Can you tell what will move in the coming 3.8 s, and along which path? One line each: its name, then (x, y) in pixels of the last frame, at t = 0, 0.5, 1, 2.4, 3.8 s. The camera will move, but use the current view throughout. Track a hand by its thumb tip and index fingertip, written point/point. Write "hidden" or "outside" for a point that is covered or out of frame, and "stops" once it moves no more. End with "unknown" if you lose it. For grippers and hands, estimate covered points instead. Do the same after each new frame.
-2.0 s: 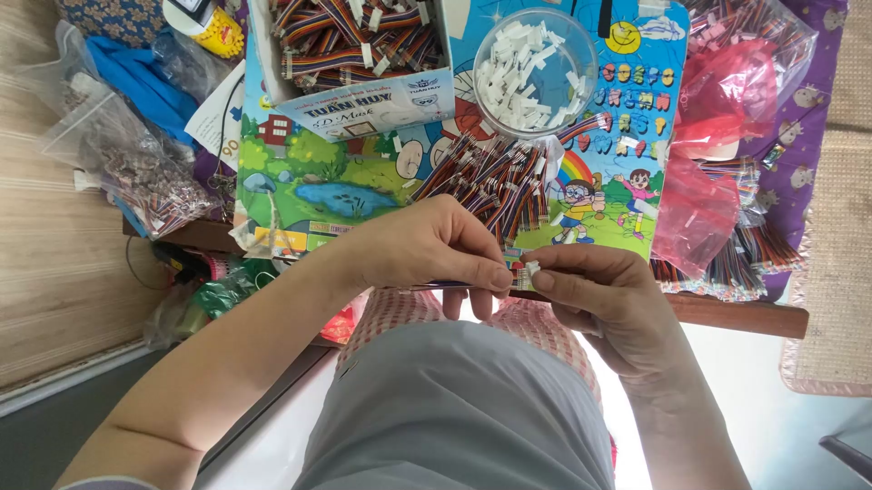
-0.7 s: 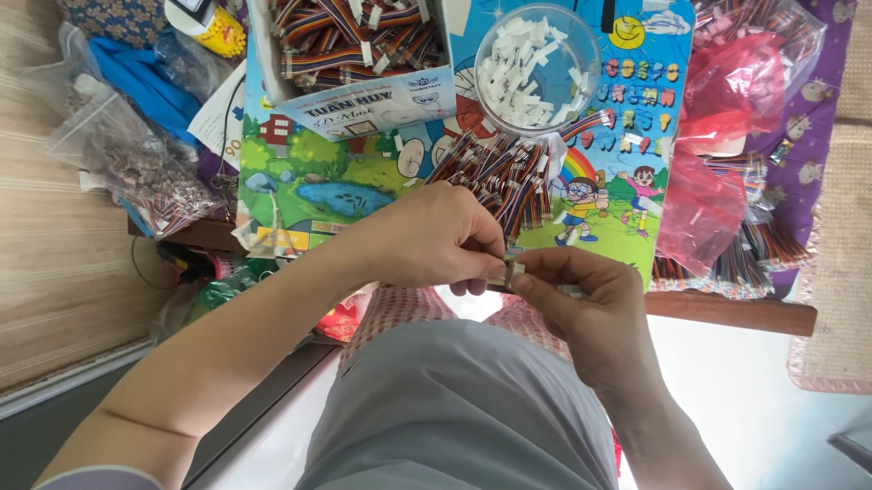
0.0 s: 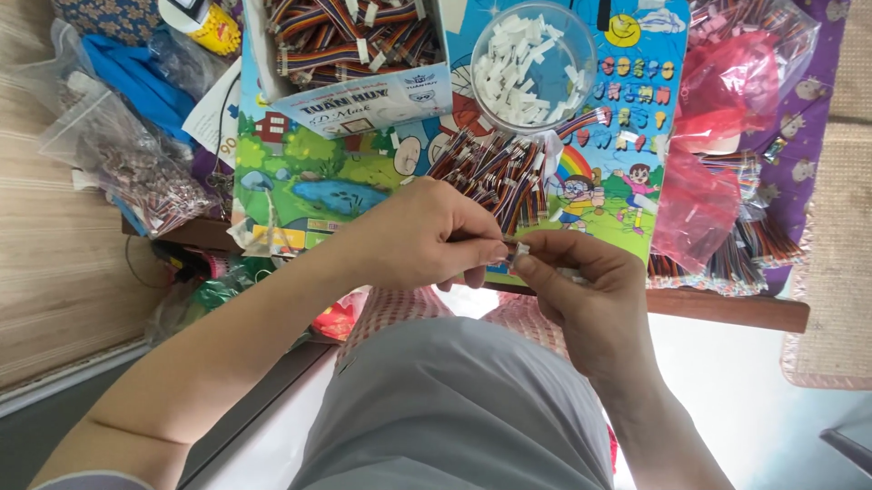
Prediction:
multicolored ribbon cable: hidden hidden hidden (520, 210) (506, 278)
left hand: (495, 252)/(508, 264) (488, 247)/(475, 272) (345, 36)/(335, 23) (523, 242)/(534, 237) (554, 248)/(559, 254)
right hand: (516, 261)/(523, 245) (503, 262)/(507, 249) (579, 230)/(564, 231) (514, 260)/(502, 266) (566, 226)/(546, 218)

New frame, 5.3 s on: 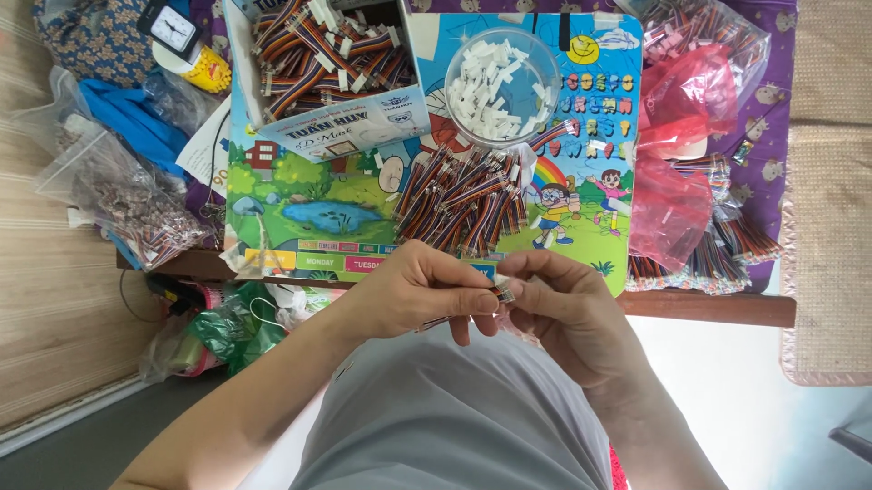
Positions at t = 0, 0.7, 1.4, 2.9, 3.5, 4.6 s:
multicolored ribbon cable: (456, 312) (436, 307) (468, 284) (475, 239) (477, 244) hidden
small white plastic connector: (508, 289) (512, 293) (494, 284) (489, 240) (489, 249) hidden
left hand: (494, 306)/(505, 305) (489, 311)/(495, 313) (469, 292)/(482, 293) (471, 244)/(474, 265) (465, 242)/(463, 267) (473, 180)/(481, 177)
right hand: (511, 292)/(503, 268) (521, 302)/(509, 282) (501, 296)/(494, 276) (484, 252)/(490, 240) (485, 260)/(491, 247) (537, 214)/(544, 187)

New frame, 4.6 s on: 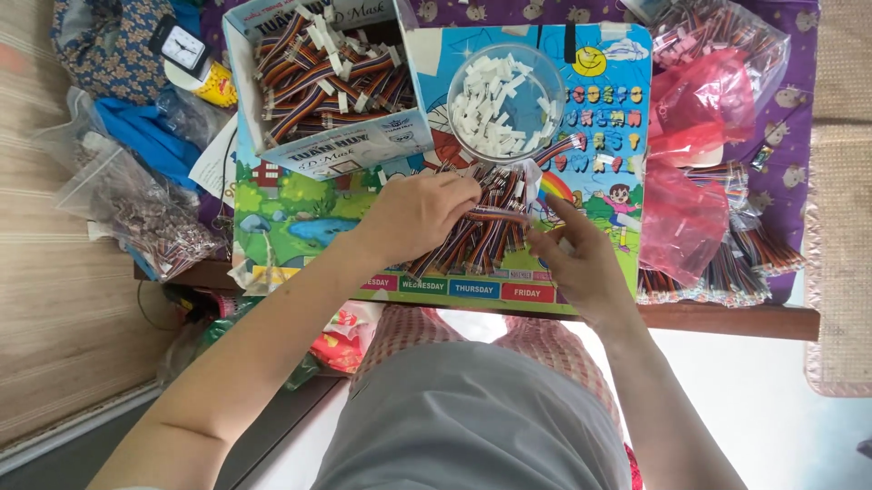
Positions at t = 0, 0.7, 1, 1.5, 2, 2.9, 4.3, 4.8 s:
multicolored ribbon cable: (493, 214) (489, 240) (486, 287) (449, 286) (465, 281) (465, 287) (441, 318) (474, 310)
small white plastic connector: hidden hidden hidden hidden (511, 268) (493, 282) (504, 303) (501, 304)
left hand: (469, 202)/(479, 198) (494, 214)/(517, 214) (515, 265)/(530, 281) (476, 267)/(486, 268) (471, 286)/(488, 285) (470, 293)/(480, 300) (482, 319)/(479, 327) (477, 317)/(486, 320)
right hand: (535, 236)/(543, 206) (499, 277)/(492, 275) (542, 244)/(524, 238) (518, 246)/(493, 221) (496, 274)/(486, 246) (499, 300)/(484, 281) (512, 308)/(497, 287) (507, 310)/(494, 288)

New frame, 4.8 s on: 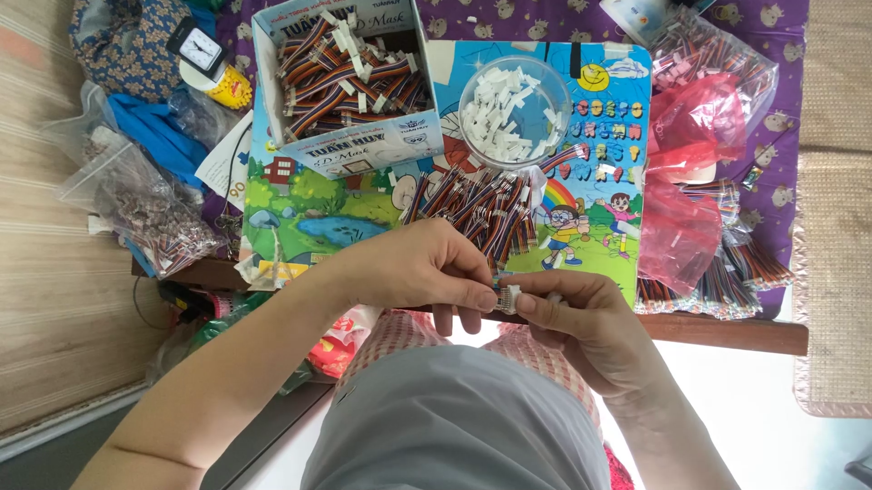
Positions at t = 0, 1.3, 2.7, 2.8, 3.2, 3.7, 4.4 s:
multicolored ribbon cable: (490, 298) (474, 270) hidden hidden hidden hidden hidden
small white plastic connector: (512, 297) (490, 276) hidden hidden hidden hidden hidden
left hand: (494, 304)/(501, 308) (475, 272)/(448, 299) (355, 83)/(347, 44) (371, 101)/(361, 88) (464, 240)/(459, 246) (476, 226)/(501, 237) (492, 238)/(506, 229)
right hand: (519, 303)/(506, 282) (489, 286)/(489, 271) (601, 246)/(577, 240) (600, 251)/(580, 244) (570, 255)/(553, 246) (487, 266)/(478, 270) (467, 269)/(471, 276)

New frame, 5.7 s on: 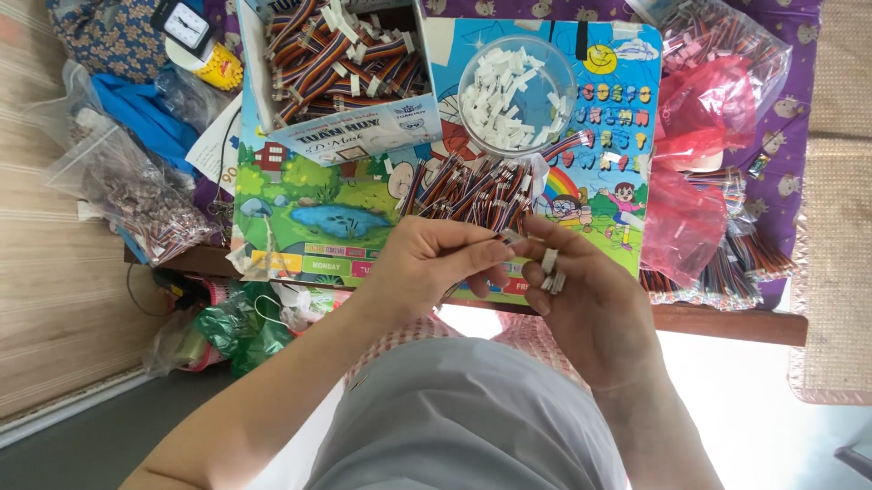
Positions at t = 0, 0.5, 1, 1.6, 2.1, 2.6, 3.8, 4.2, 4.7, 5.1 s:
multicolored ribbon cable: (477, 265) (508, 293) (495, 306) (443, 308) (444, 301) (489, 301) (491, 291) (491, 277) (486, 278) (480, 269)
small white plastic connector: (549, 259) (526, 293) (516, 301) (516, 297) (514, 300) (513, 303) (506, 294) (506, 280) (501, 281) (492, 274)
left hand: (500, 253)/(511, 258) (509, 301)/(521, 303) (499, 317)/(503, 323) (493, 310)/(500, 315) (490, 305)/(501, 308) (490, 312)/(501, 313) (491, 305)/(501, 306) (490, 289)/(499, 300) (478, 285)/(478, 310) (475, 271)/(467, 296)
right hand: (555, 263)/(526, 222) (533, 311)/(528, 293) (527, 309)/(516, 291) (531, 305)/(519, 284) (526, 310)/(517, 289) (525, 314)/(513, 294) (506, 302)/(507, 286) (504, 288)/(510, 275) (499, 290)/(506, 278) (489, 284)/(491, 272)

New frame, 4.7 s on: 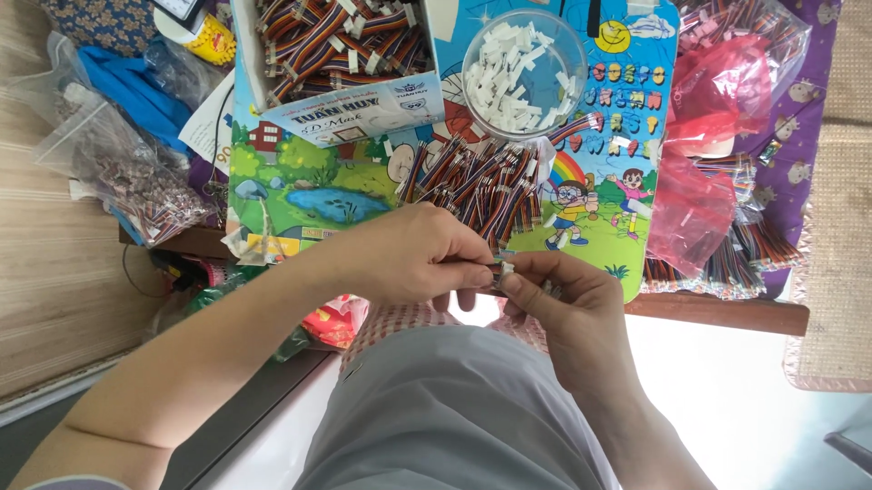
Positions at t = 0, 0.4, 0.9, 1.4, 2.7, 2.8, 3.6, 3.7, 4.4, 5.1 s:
multicolored ribbon cable: hidden hidden hidden (481, 210) (494, 265) (498, 274) (443, 298) (444, 298) (460, 289) (485, 280)
left hand: (482, 276)/(482, 302) (479, 260)/(470, 286) (438, 190)/(428, 190) (493, 226)/(498, 217) (495, 276)/(507, 285) (501, 283)/(510, 294) (488, 302)/(487, 312) (490, 304)/(489, 313) (487, 292)/(490, 301) (490, 287)/(492, 302)
right hand: (504, 280)/(511, 267) (493, 274)/(495, 260) (547, 231)/(531, 228) (473, 256)/(463, 252) (522, 289)/(509, 263) (513, 300)/(506, 245) (526, 299)/(511, 273) (530, 299)/(515, 271) (527, 293)/(515, 266) (515, 289)/(511, 268)

